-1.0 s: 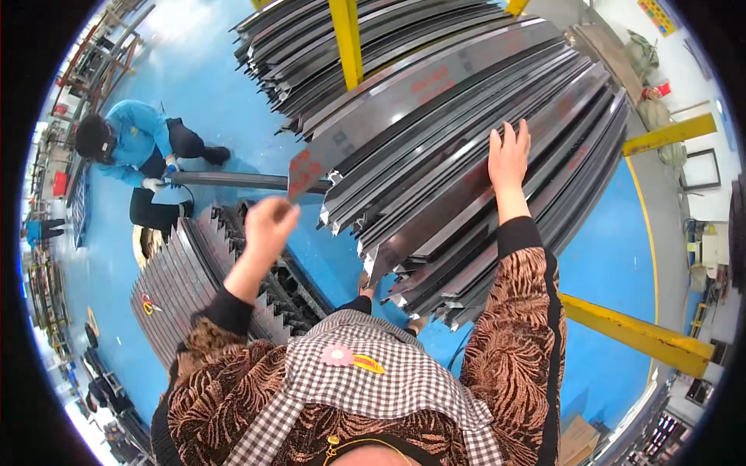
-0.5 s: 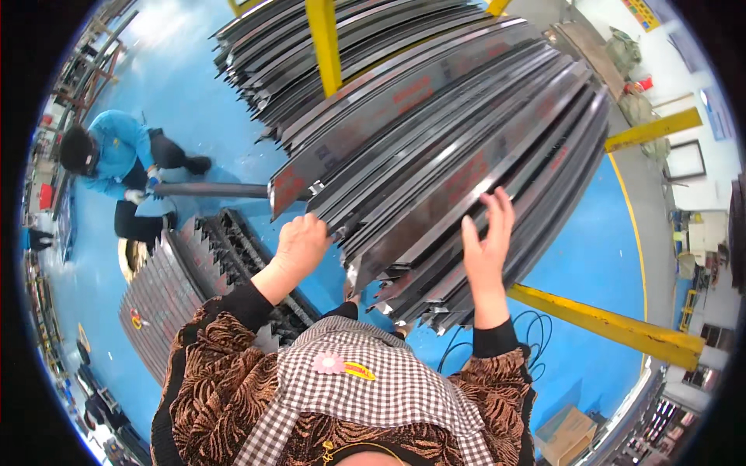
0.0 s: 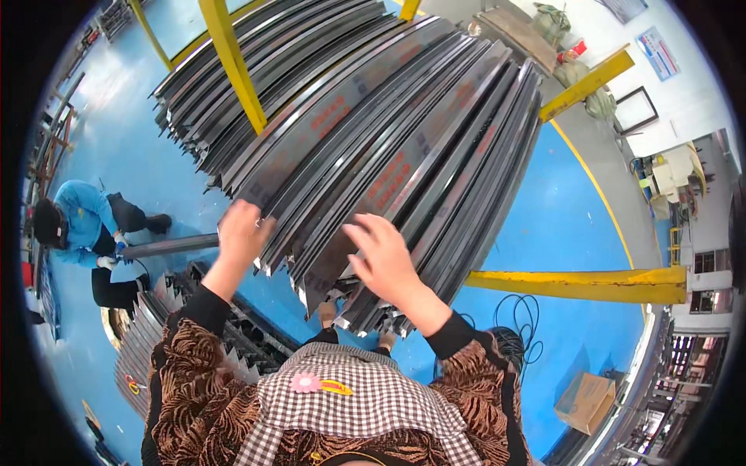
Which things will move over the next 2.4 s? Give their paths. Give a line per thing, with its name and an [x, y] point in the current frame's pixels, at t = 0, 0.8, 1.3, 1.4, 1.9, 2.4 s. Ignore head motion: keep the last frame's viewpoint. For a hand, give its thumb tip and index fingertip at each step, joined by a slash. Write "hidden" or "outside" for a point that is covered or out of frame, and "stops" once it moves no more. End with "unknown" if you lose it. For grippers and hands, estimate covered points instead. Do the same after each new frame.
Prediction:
left hand: [270, 229]/[259, 225] [289, 224]/[273, 219] [312, 215]/[296, 210] [316, 206]/[300, 203] [272, 423]/[271, 422] outside
right hand: [355, 257]/[351, 229] [356, 222]/[345, 195] [378, 323]/[374, 297] [376, 331]/[372, 306] [404, 384]/[391, 375] [383, 432]/[372, 432]

